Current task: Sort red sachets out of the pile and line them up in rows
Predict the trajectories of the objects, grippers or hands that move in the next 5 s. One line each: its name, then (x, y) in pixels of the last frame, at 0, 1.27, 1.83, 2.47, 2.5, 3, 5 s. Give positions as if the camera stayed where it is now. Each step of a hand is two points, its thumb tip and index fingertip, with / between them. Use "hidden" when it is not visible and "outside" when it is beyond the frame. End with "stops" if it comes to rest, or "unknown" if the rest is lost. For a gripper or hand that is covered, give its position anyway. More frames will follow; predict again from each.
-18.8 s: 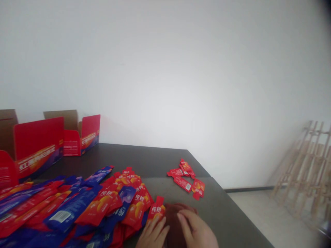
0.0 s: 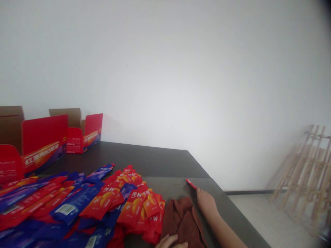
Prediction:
brown cloth: hidden (165, 210) (181, 191) (182, 195) (184, 195) (185, 201) (183, 209)
red sachet: (192, 185) (160, 244) (164, 173) (165, 168) (165, 168) (154, 177) hidden
right hand: (201, 194)/(197, 194) (171, 227)/(171, 210) (191, 183)/(190, 180) (191, 187)/(188, 180) (193, 187)/(190, 180) (191, 197)/(187, 188) (135, 214)/(132, 216)

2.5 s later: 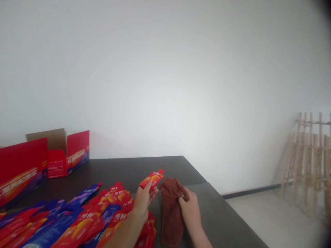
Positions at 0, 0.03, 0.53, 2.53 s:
brown cloth: (172, 209) (175, 208) (177, 215) (173, 226)
red sachet: (152, 180) (152, 181) (138, 193) hidden
left hand: (154, 182)/(152, 183) (153, 183)/(151, 183) (137, 204)/(140, 199) outside
right hand: (182, 198)/(179, 189) (184, 197)/(182, 189) (184, 210)/(179, 200) (118, 241)/(117, 244)

